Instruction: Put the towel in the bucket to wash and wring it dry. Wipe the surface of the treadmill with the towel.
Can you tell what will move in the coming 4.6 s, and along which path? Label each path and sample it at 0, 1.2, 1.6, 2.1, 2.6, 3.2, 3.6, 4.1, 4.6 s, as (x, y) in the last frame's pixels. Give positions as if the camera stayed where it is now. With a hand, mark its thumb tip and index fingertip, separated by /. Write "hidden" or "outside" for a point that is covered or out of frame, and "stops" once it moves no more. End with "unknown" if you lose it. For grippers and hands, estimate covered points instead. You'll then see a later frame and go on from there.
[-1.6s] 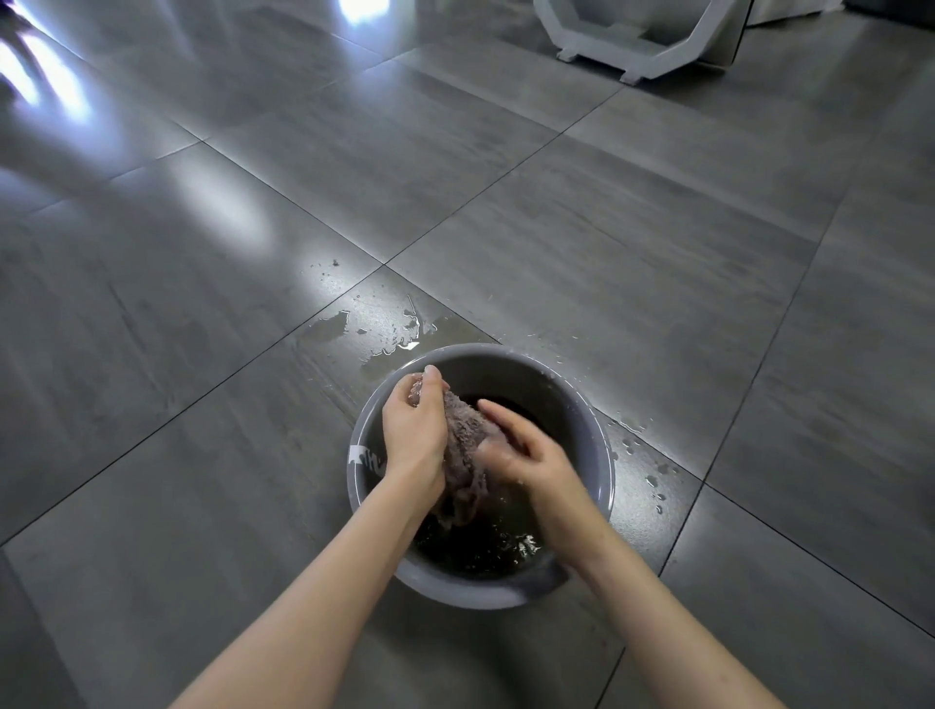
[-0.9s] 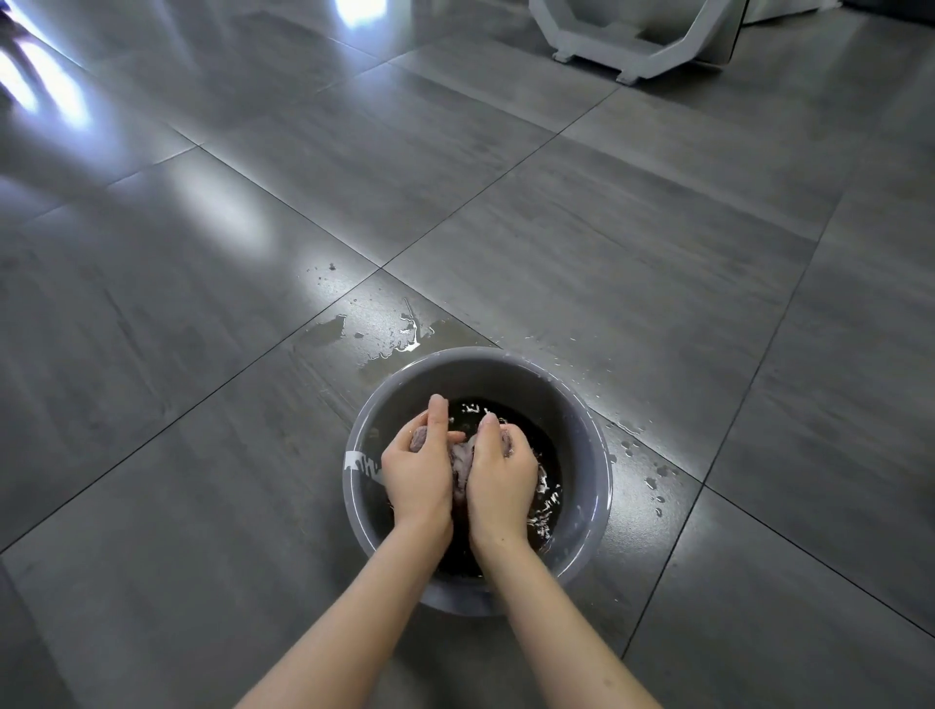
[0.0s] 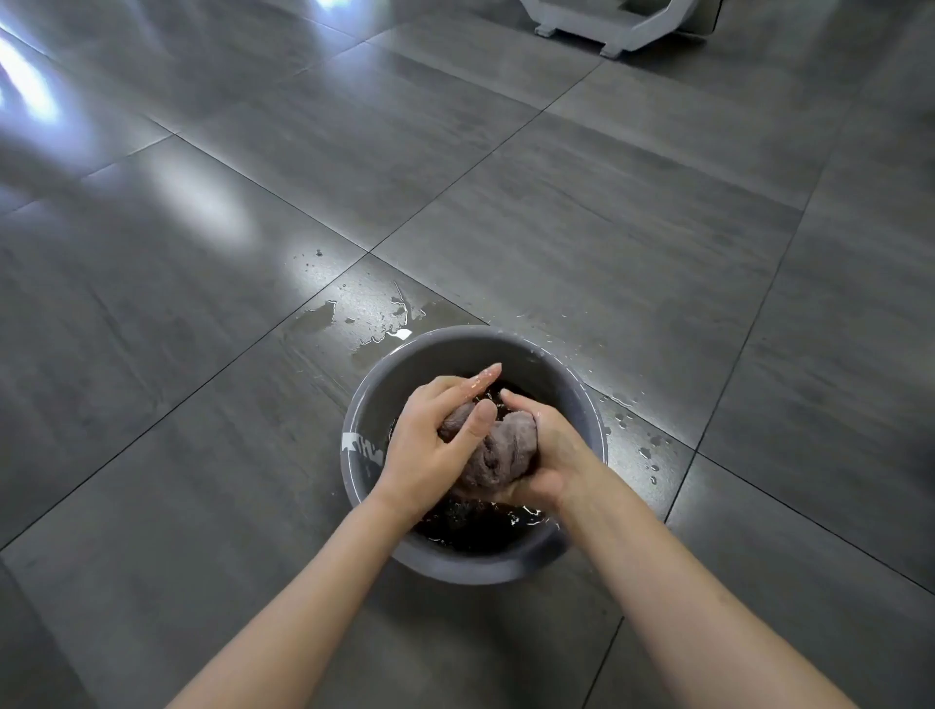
gray towel: (494, 446) (474, 448) (474, 425) (477, 427) (488, 419) (528, 402) (678, 446) outside hidden
left hand: (491, 398)/(501, 365) (448, 363)/(463, 353) (478, 367)/(486, 372) (446, 404)/(458, 419) (465, 375)/(433, 396) (487, 388)/(485, 379) (664, 402)/(692, 385) outside unknown
right hand: (494, 391)/(448, 419) (480, 385)/(447, 417) (475, 410)/(476, 412) (499, 401)/(491, 436) (515, 376)/(509, 395) (573, 414)/(560, 373) (698, 454)/(688, 361) outside unknown

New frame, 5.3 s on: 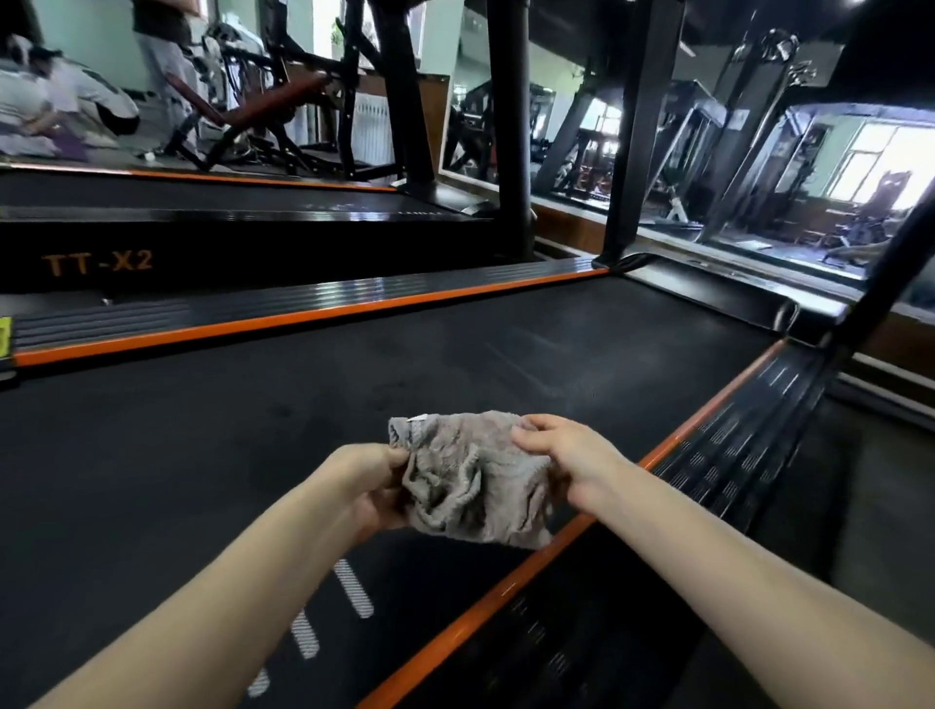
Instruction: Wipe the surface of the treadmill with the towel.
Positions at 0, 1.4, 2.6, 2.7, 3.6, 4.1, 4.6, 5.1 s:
gray towel: (472, 478) (570, 427) (510, 435) (509, 381) (482, 346) (471, 344) (463, 340) (424, 330)
left hand: (409, 461)/(429, 462) (465, 452)/(444, 435) (415, 422)/(392, 403) (415, 423)/(392, 403) (412, 415)/(379, 409) (410, 414)/(379, 412) (364, 386)/(341, 375) (364, 386)/(342, 374)
right hand: (504, 439)/(504, 427) (579, 446)/(546, 421) (514, 460)/(484, 460) (499, 389)/(478, 376) (468, 348)/(451, 338) (457, 348)/(439, 333) (438, 335)/(430, 324) (397, 331)/(390, 326)

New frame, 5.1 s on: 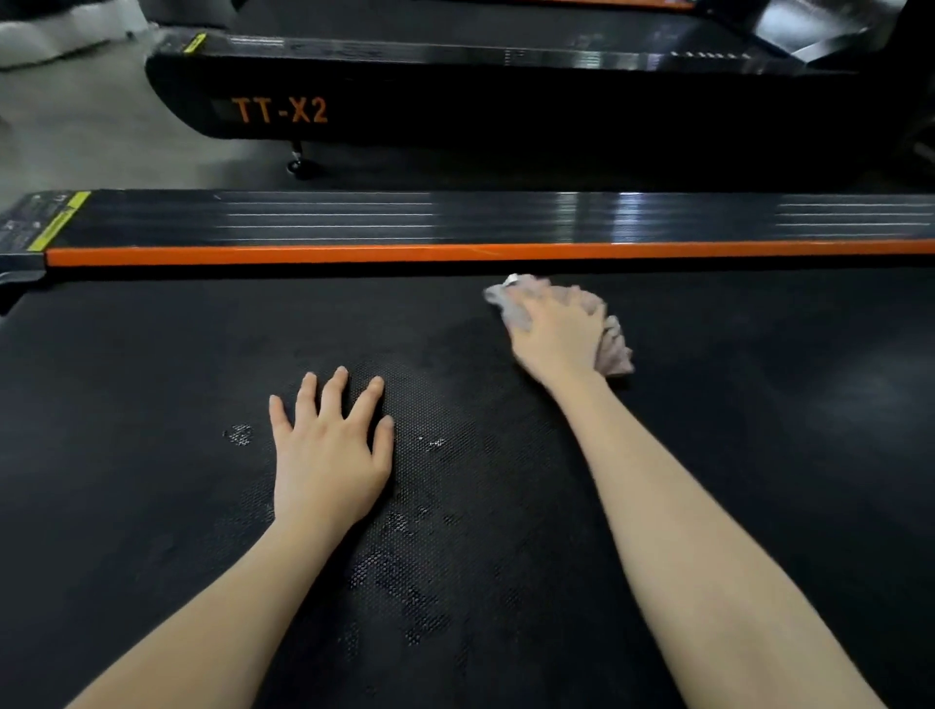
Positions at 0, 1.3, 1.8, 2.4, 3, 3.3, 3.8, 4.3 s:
gray towel: (558, 319) (684, 506) (590, 609) outside outside (577, 661) (542, 564) (444, 577)
left hand: (387, 416)/(375, 376) (384, 416)/(374, 377) (384, 486)/(374, 436) (342, 652)/(349, 577) (153, 702)/(176, 616) (159, 698)/(180, 611) (159, 697)/(185, 609) outside/(183, 617)
right hand: (507, 312)/(506, 294) (648, 515)/(600, 469) (551, 632)/(517, 566) outside/(505, 648) outside (514, 644)/(511, 559) (476, 546)/(494, 485) (328, 603)/(374, 499)

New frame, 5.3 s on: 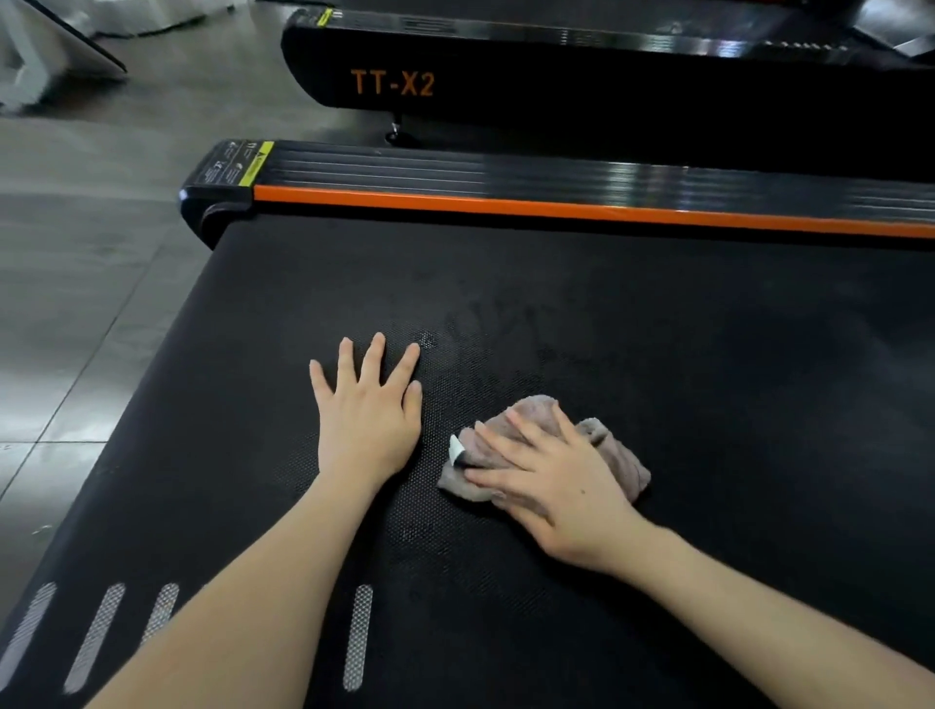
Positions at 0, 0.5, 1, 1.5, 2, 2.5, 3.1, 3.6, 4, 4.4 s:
gray towel: (541, 452) (551, 400) (631, 331) (578, 275) (679, 277) (627, 261) (552, 401) (693, 438) (536, 619) (364, 614)
left hand: (414, 380)/(411, 338) (412, 380)/(411, 342) (409, 337)/(395, 305) (407, 335)/(395, 303) (409, 336)/(398, 302) (409, 335)/(397, 300) (406, 337)/(396, 303) (387, 389)/(394, 353) (195, 557)/(208, 498) (190, 561)/(207, 502)
right hand: (493, 499)/(459, 475) (519, 425)/(491, 421) (589, 321)/(578, 303) (545, 260)/(536, 246) (650, 259)/(652, 254) (594, 241)/(587, 231) (508, 435)/(486, 416) (642, 426)/(628, 394) (492, 668)/(451, 618) (287, 689)/(268, 642)

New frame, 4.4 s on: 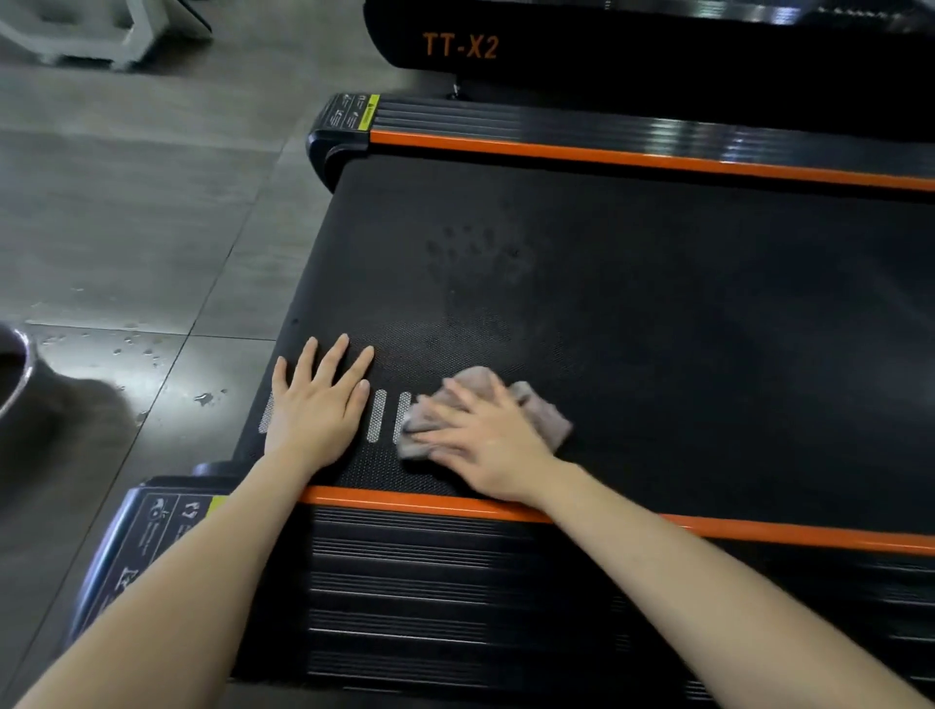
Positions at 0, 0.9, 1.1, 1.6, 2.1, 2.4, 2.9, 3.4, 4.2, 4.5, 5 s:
gray towel: (482, 414) (650, 414) (639, 382) (514, 344) (525, 306) (536, 270) (504, 244) (499, 216) (517, 193) (508, 335) (463, 403)
left hand: (361, 381)/(365, 349) (375, 360)/(376, 338) (404, 318)/(404, 288) (399, 316)/(403, 291) (399, 290)/(398, 285) (421, 248)/(416, 225) (421, 249)/(417, 224) (420, 247)/(417, 223) (420, 248)/(416, 223) (413, 248)/(414, 227) (343, 352)/(338, 325)
right hand: (437, 448)/(418, 429) (605, 406)/(598, 378) (597, 368)/(593, 341) (483, 361)/(466, 352) (492, 319)/(469, 310) (499, 264)/(491, 244) (471, 249)/(455, 238) (467, 222)/(455, 208) (480, 191)/(475, 189) (477, 365)/(463, 365) (422, 439)/(410, 437)

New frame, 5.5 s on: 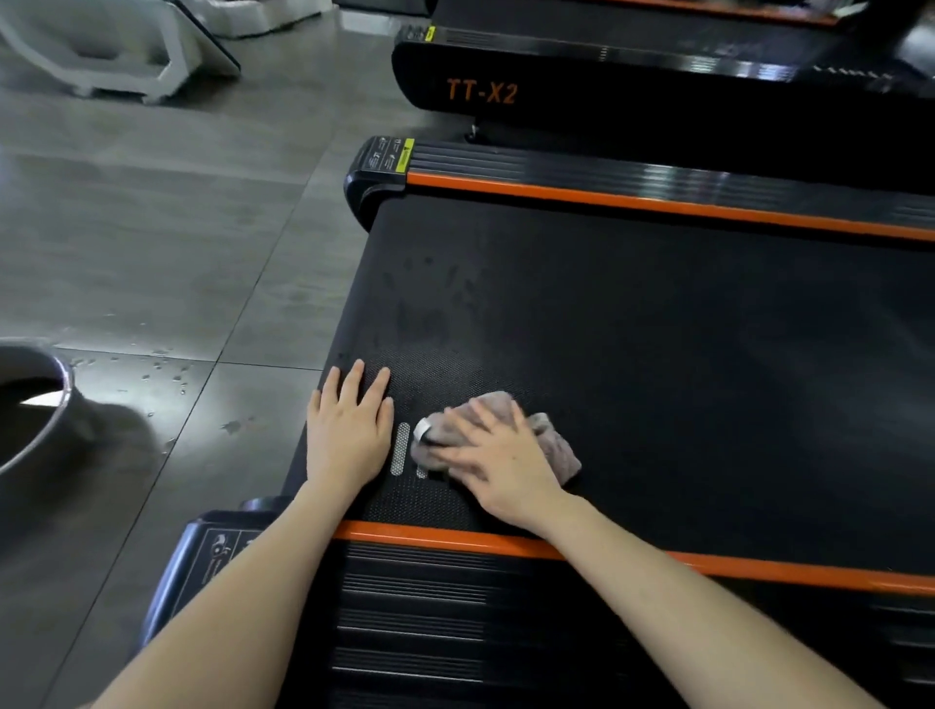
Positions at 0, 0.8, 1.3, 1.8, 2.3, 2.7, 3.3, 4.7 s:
gray towel: (492, 437) (494, 461) (525, 331) (540, 313) (509, 272) (476, 304) (490, 215) (457, 413)
left hand: (385, 402)/(380, 372) (379, 388)/(379, 366) (380, 388)/(382, 363) (399, 311)/(385, 289) (388, 300)/(367, 280) (389, 302)/(368, 280) (391, 300)/(366, 278) (380, 307)/(370, 294)
right hand: (449, 463)/(427, 446) (455, 496)/(429, 487) (479, 328)/(467, 317) (507, 310)/(503, 264) (483, 268)/(464, 254) (456, 319)/(428, 311) (461, 210)/(447, 201) (418, 436)/(394, 426)

